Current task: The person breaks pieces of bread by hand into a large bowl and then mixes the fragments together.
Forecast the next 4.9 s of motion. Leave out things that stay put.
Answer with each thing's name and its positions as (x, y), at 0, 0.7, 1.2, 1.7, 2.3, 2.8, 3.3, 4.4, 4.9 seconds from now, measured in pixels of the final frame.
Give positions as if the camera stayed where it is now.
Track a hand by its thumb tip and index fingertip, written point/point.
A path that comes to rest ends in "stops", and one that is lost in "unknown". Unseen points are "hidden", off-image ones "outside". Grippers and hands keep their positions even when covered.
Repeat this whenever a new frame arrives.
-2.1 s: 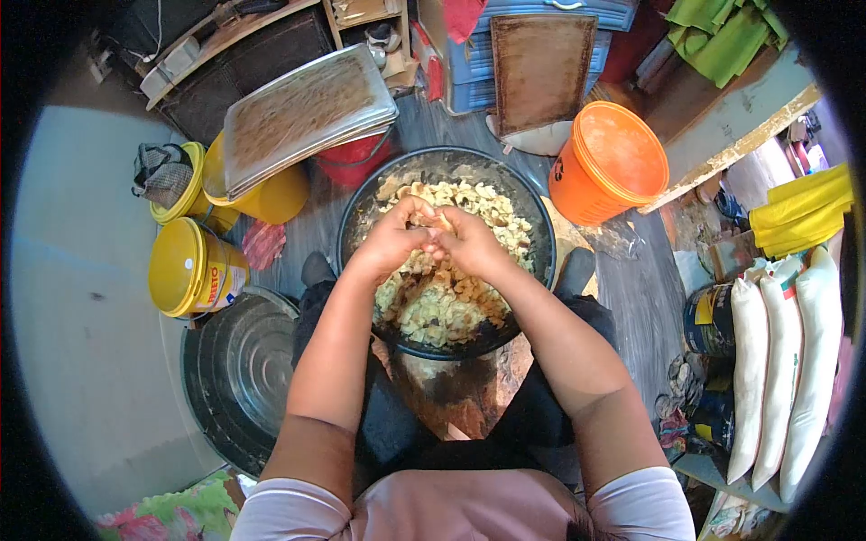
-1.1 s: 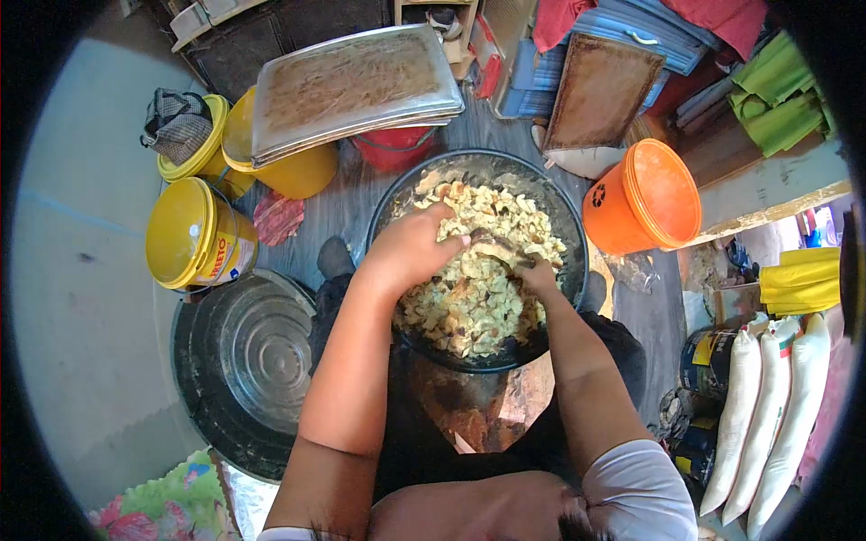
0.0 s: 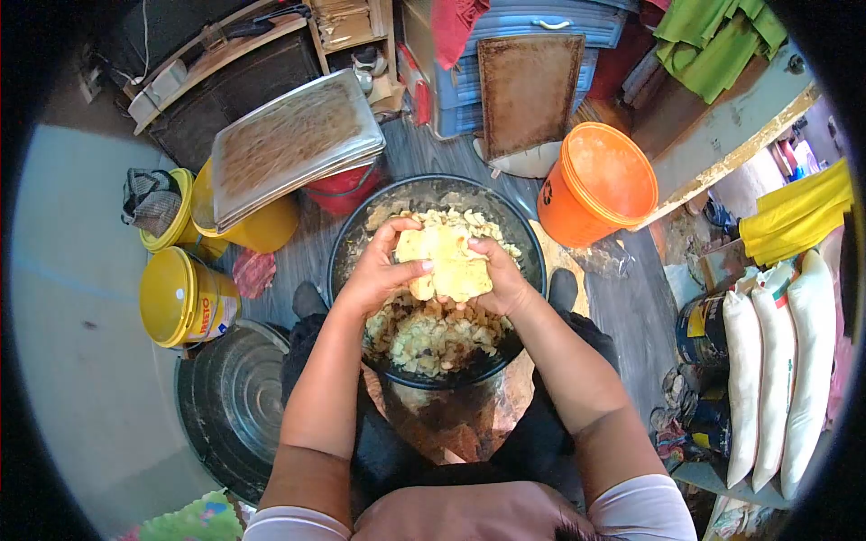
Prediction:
large pale yellow bread slices: (444, 262) (419, 256) (435, 277) (428, 282) (432, 280) (429, 280) (422, 273) (418, 280) (417, 279)
left hand: (430, 263)/(418, 224) (402, 242)/(403, 213) (432, 246)/(443, 251) (429, 244)/(437, 239) (442, 248)/(439, 247) (426, 243)/(433, 242) (424, 255)/(431, 243) (416, 240)/(415, 237) (408, 233)/(410, 235)
right hand: (471, 235)/(433, 250) (448, 252)/(454, 244) (448, 263)/(442, 245) (446, 264)/(449, 246) (457, 242)/(452, 230) (449, 243)/(445, 233) (451, 248)/(430, 227) (439, 251)/(446, 245) (446, 264)/(442, 249)

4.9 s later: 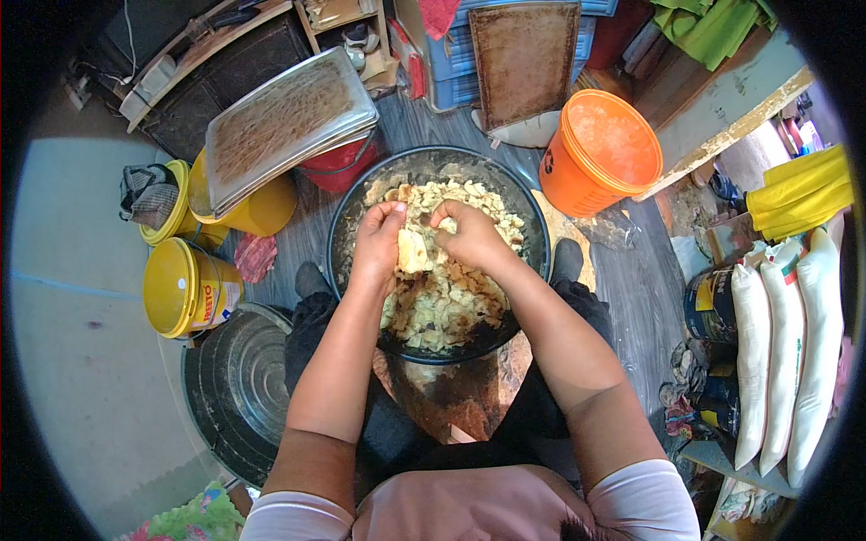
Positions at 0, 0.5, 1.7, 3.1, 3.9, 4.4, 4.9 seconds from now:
large pale yellow bread slices: (413, 250) (416, 241) (434, 230) hidden hidden hidden hidden
left hand: (401, 202)/(404, 205) (406, 202)/(413, 206) (426, 228)/(440, 209) (394, 269)/(388, 250) (441, 222)/(436, 193) (425, 220)/(420, 197) (453, 230)/(448, 204)
right hand: (443, 233)/(437, 218) (423, 259)/(419, 221) (444, 220)/(446, 207) (461, 256)/(452, 228) (453, 230)/(464, 193) (458, 216)/(462, 189) (463, 215)/(465, 191)

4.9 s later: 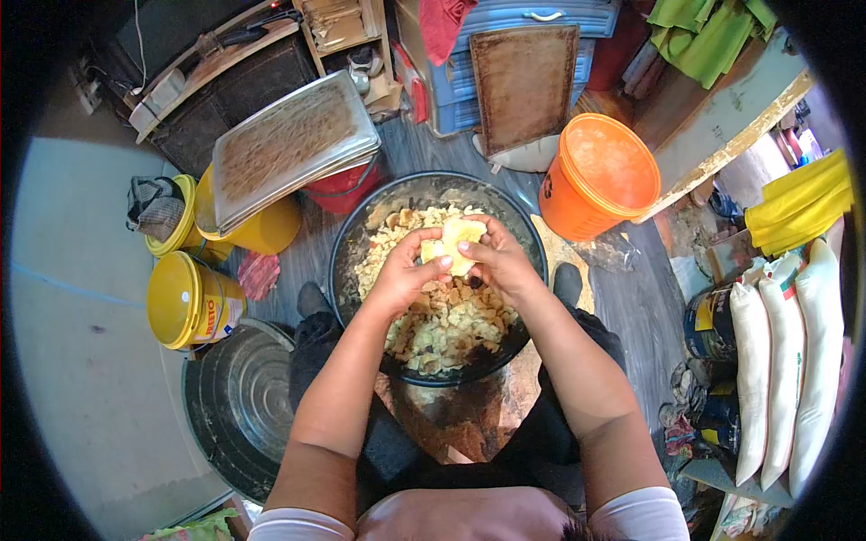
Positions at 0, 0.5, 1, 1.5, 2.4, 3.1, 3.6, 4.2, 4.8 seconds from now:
thick yellow bread chunk: (453, 246) (452, 244) (445, 257) (446, 252) (442, 259) (425, 250) (431, 252) (431, 258) (418, 254)
left hand: (449, 257)/(445, 231) (427, 251)/(429, 224) (429, 255)/(436, 244) (442, 255)/(440, 243) (431, 244)/(429, 251) (406, 250)/(415, 235) (423, 249)/(424, 241) (422, 254)/(425, 242) (416, 257)/(423, 239)
right hand: (459, 243)/(462, 219) (474, 225)/(470, 212) (434, 280)/(440, 244) (447, 268)/(449, 245) (438, 271)/(435, 234) (439, 241)/(430, 231) (432, 240)/(434, 244) (431, 265)/(419, 241) (434, 238)/(437, 228)

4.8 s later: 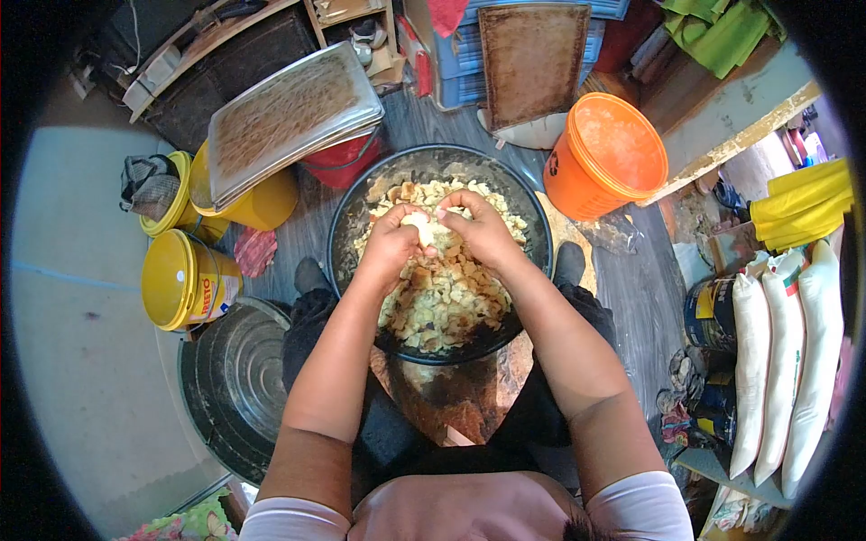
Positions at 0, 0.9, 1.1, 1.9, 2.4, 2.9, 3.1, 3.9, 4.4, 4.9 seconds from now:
brown-crusted bread piece: hidden hidden hidden hidden hidden (411, 230) (401, 214) (422, 206) (424, 220) (426, 219)
left hand: (422, 229)/(429, 211) (434, 217)/(438, 225) (420, 227)/(433, 220) (422, 236)/(412, 227) (407, 221)/(392, 212) (377, 237)/(373, 219) (400, 231)/(388, 199) (396, 203)/(407, 193) (412, 223)/(424, 204) (412, 216)/(418, 198)
right hand: (441, 210)/(444, 200) (434, 220)/(432, 205) (428, 229)/(424, 210) (426, 223)/(424, 215) (426, 290)/(416, 280) (407, 219)/(410, 220) (405, 214)/(400, 205) (439, 199)/(423, 181) (438, 219)/(418, 196) (427, 221)/(420, 202)

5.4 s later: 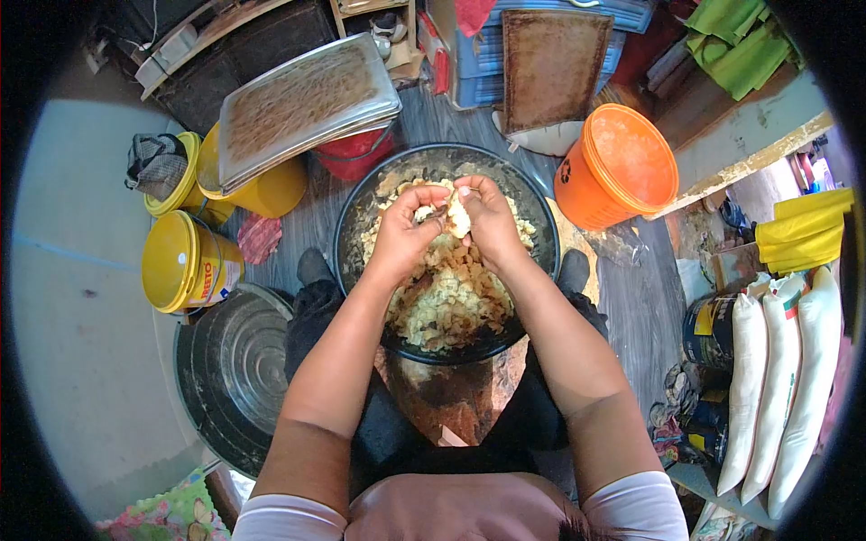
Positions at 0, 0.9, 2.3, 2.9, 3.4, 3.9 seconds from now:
left hand: (441, 218)/(445, 195) (418, 201)/(416, 189) (446, 204)/(445, 190) (429, 211)/(427, 192) (391, 193)/(386, 178) (448, 240)/(446, 210)
right hand: (460, 187)/(454, 186) (436, 226)/(438, 205) (450, 209)/(452, 191) (469, 202)/(470, 199) (438, 287)/(431, 280) (444, 232)/(444, 232)

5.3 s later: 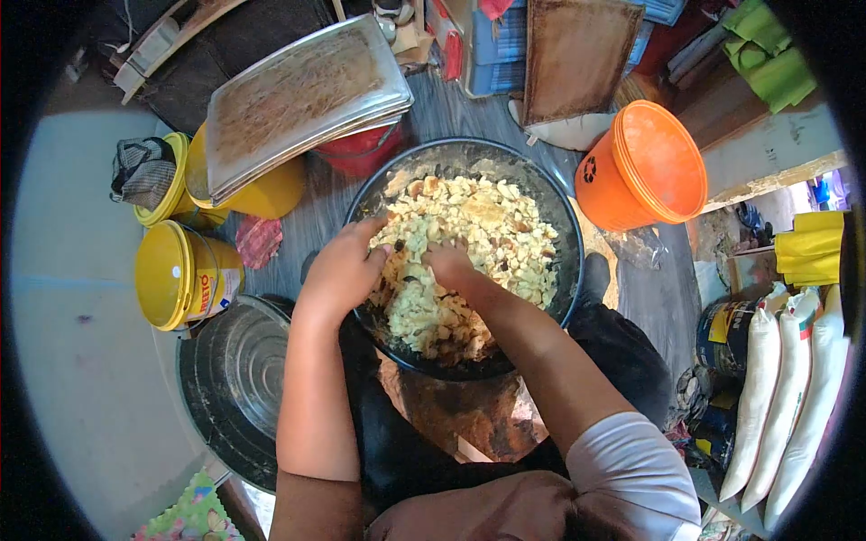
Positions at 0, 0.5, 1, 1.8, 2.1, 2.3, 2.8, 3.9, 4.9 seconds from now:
small white bread chunk: hidden (462, 250) (472, 256) (476, 254) (473, 250) (463, 247) (463, 256) (470, 252) (503, 221)
left hand: (386, 245)/(381, 219) (466, 262)/(457, 215) (464, 253)/(466, 225) (476, 261)/(464, 234) (478, 263)/(463, 239) (465, 259)/(450, 238) (452, 254)/(449, 227) (470, 243)/(466, 230) (435, 230)/(433, 218)
right hand: (443, 260)/(430, 259) (472, 262)/(467, 226) (477, 263)/(476, 239) (487, 261)/(489, 228) (482, 251)/(479, 228) (489, 231)/(487, 215) (479, 275)/(478, 255) (479, 265)/(471, 237) (511, 225)/(497, 214)

